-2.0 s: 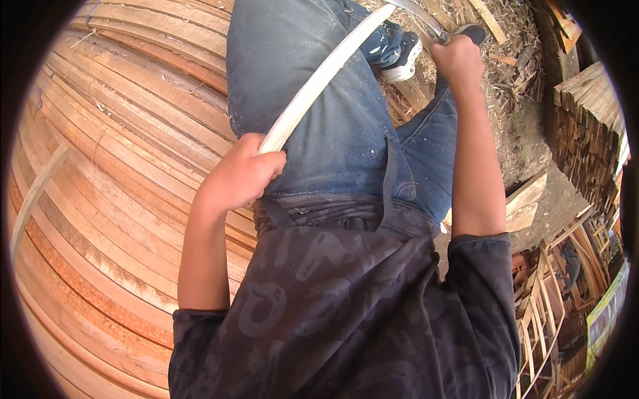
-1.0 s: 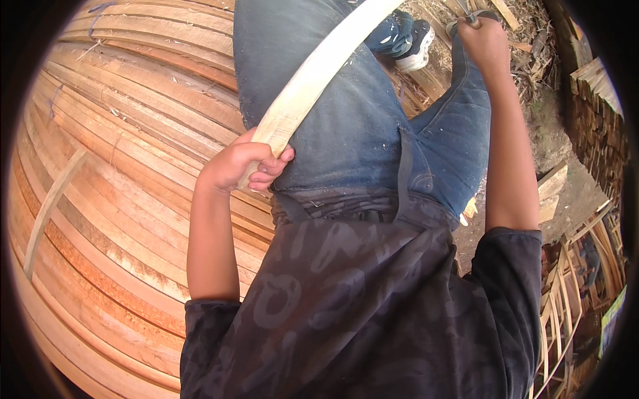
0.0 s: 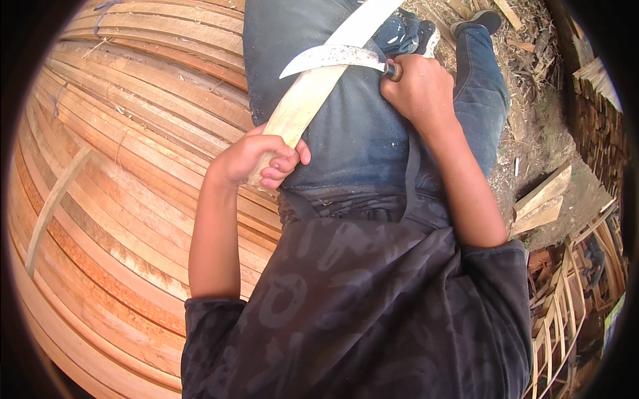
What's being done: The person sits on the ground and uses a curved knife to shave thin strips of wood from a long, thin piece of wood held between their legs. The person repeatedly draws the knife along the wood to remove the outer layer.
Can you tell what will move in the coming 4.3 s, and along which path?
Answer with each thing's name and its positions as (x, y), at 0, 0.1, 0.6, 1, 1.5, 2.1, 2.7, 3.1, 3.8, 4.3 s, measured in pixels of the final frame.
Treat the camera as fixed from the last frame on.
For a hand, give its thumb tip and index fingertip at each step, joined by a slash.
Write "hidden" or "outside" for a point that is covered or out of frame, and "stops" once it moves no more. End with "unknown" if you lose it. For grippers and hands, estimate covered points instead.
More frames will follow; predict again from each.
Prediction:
long pale wooden slat: (318, 82) (315, 80) (320, 74) (324, 71) (321, 65) (326, 70) (331, 69) (340, 58) (338, 64) (336, 55)
curved knife with dark handle: (349, 57) (363, 47) (443, 20) (470, 19) (365, 37) (451, 32) (449, 18) (348, 75) outside (352, 71)
left hand: (290, 150)/(302, 159) (289, 149)/(302, 157) (290, 150)/(305, 160) (294, 149)/(309, 158) (286, 149)/(305, 158) (292, 149)/(311, 162) (298, 148)/(313, 163) (306, 146)/(315, 158) (316, 148)/(313, 158) (320, 145)/(315, 154)
right hand: (390, 71)/(398, 70) (400, 61)/(408, 62) (460, 55)/(464, 61) (472, 29)/(476, 36) (400, 53)/(405, 55) (461, 64)/(462, 71) (450, 44)/(456, 55) (390, 80)/(390, 77) (476, 34)/(481, 39) (393, 69)/(400, 67)

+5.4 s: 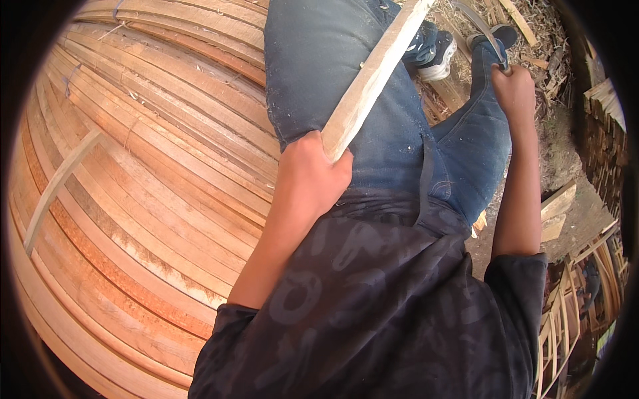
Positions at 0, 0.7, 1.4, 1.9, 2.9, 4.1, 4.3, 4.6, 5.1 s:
long pale wooden slat: (375, 74) (381, 77) (375, 71) (379, 77) (381, 77) (394, 66) (383, 74) (379, 81) (373, 73)
curved knife with dark handle: (484, 28) (462, 32) (409, 69) (452, 68) (410, 87) (464, 24) (455, 39) (415, 68) (448, 42)
left hand: (344, 152)/(325, 156) (363, 146)/(329, 152) (366, 141)/(332, 152) (366, 141)/(331, 150) (373, 143)/(330, 150) (371, 138)/(333, 147) (369, 140)/(333, 150) (369, 140)/(332, 152) (366, 132)/(341, 160)
right hand: (495, 70)/(499, 76) (479, 67)/(488, 71) (438, 87)/(442, 78) (472, 98)/(476, 104) (448, 102)/(457, 101) (487, 49)/(497, 54) (472, 71)/(478, 80) (447, 87)/(452, 86) (471, 72)/(475, 77)

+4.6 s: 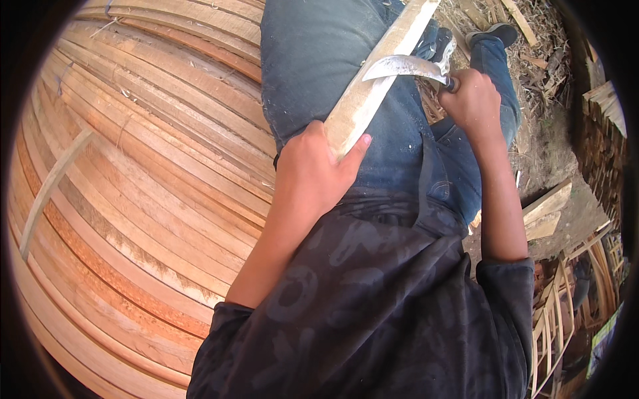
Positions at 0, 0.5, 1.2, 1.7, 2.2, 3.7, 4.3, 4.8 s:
long pale wooden slat: (377, 80) (372, 71) (371, 68) (384, 60) (356, 70) (372, 74) (407, 108) (435, 120)
curved knife with dark handle: (413, 66) (448, 40) (433, 52) (500, 25) (396, 38) (405, 47) (402, 83) (443, 87)
left hand: (366, 140)/(329, 152) (364, 132)/(337, 160) (353, 124)/(330, 157) (345, 122)/(324, 153) (336, 97)/(332, 141) (360, 99)/(348, 137) (399, 131)/(393, 161) (424, 155)/(422, 182)
right hand: (446, 86)/(451, 85) (471, 71)/(474, 76) (454, 75)/(457, 82) (489, 51)/(495, 59) (430, 64)/(436, 65) (428, 76)/(432, 76) (447, 107)/(451, 104) (461, 117)/(469, 121)

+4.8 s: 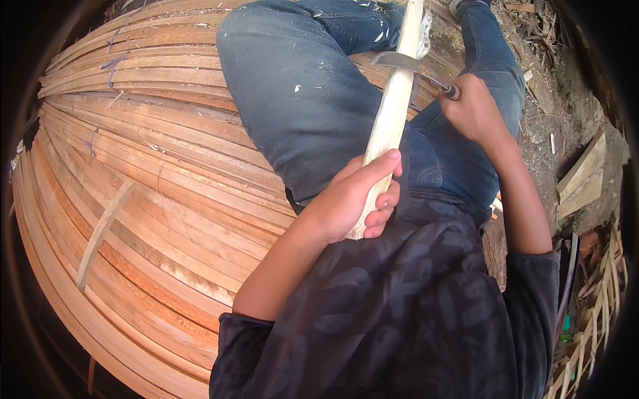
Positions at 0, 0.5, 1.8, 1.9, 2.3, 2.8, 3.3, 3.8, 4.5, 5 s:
long pale wooden slat: (394, 108) (408, 92) (424, 83) (420, 73) (424, 36) (445, 25) (451, 38) (438, 45) (416, 53) (396, 80)
curved knife with dark handle: (419, 68) (475, 19) (447, 74) (446, 68) (480, 50) (463, 16) (454, 18) (446, 29) (409, 84) (408, 73)
left hand: (390, 147)/(402, 173) (410, 140)/(417, 166) (425, 144)/(424, 164) (422, 138)/(421, 160) (424, 135)/(424, 157) (451, 138)/(438, 152) (465, 157)/(449, 166) (442, 133)/(435, 147) (389, 161)/(389, 173) (373, 184)/(369, 190)
right hand: (447, 92)/(459, 94) (490, 45)/(499, 51) (465, 82)/(476, 87) (466, 69)/(475, 73) (485, 65)/(496, 80) (453, 32)/(469, 50) (453, 22)/(463, 35) (449, 41)/(455, 52) (423, 103)/(431, 110) (435, 100)/(440, 98)

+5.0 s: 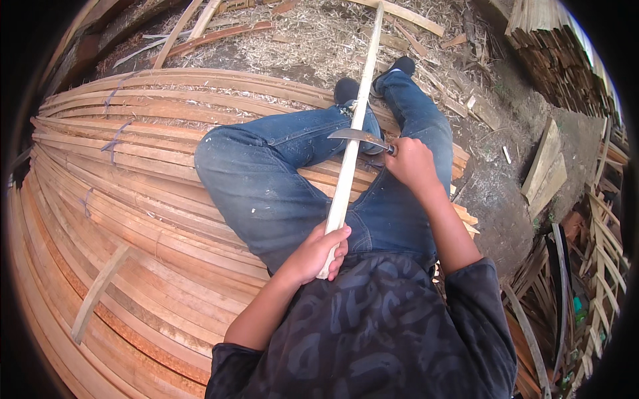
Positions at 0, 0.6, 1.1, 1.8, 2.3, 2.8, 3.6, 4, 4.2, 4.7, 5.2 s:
long pale wooden slat: (353, 146) (350, 159) (338, 162) (351, 208) (265, 165) (284, 152) (343, 132) (328, 137) (330, 136) (323, 132) (322, 137)
curved knife with dark handle: (363, 137) (380, 131) (373, 143) (377, 151) (388, 159) (388, 164) (334, 193) (345, 147) (326, 181) (335, 144) (362, 105)
left hand: (349, 227)/(347, 233) (339, 240)/(335, 242) (308, 257)/(309, 209) (311, 314)/(307, 262) (207, 238)/(209, 235) (236, 227)/(226, 214) (275, 256)/(266, 248) (284, 249)/(271, 243) (284, 248)/(271, 242) stops
right hand: (387, 154)/(391, 151) (401, 153)/(408, 150) (391, 162)/(397, 160) (378, 181)/(381, 181) (384, 183)/(388, 183) (384, 188)/(390, 187) (353, 208)/(370, 205) (352, 166)/(381, 164) (341, 185)/(371, 176) (345, 162)/(378, 159) (362, 134)/(390, 136)

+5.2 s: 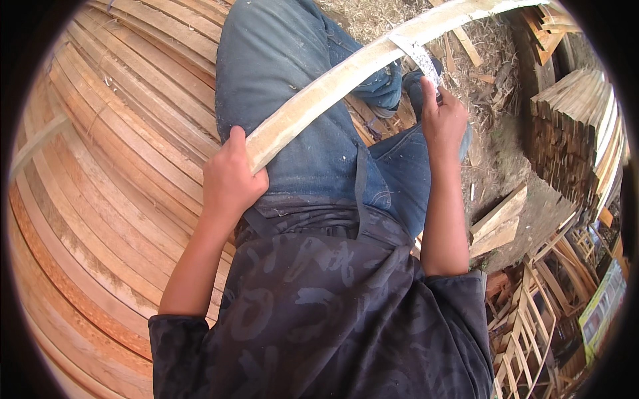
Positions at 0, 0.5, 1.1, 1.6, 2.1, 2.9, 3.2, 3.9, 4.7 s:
long pale wooden slat: (367, 62) (371, 52) (363, 57) (374, 50) (381, 57) (368, 48) (377, 52) (363, 47) (348, 46)
curved knife with dark handle: (421, 60) (385, 73) (395, 59) (460, 49) (432, 79) (346, 78) (498, 64) (420, 51) (390, 28)
left hand: (253, 161)/(243, 145) (253, 158)/(243, 143) (254, 157)/(244, 144) (253, 157)/(243, 142) (238, 160)/(238, 144) (239, 160)/(240, 146) (240, 158)/(244, 142) (240, 159)/(253, 141) (246, 155)/(259, 124)
right hand: (408, 83)/(426, 102) (378, 98)/(401, 110) (378, 89)/(404, 101) (451, 70)/(445, 94) (415, 102)/(395, 132) (367, 94)/(398, 107) (488, 82)/(478, 107) (424, 78)/(435, 98) (392, 48)/(420, 70)

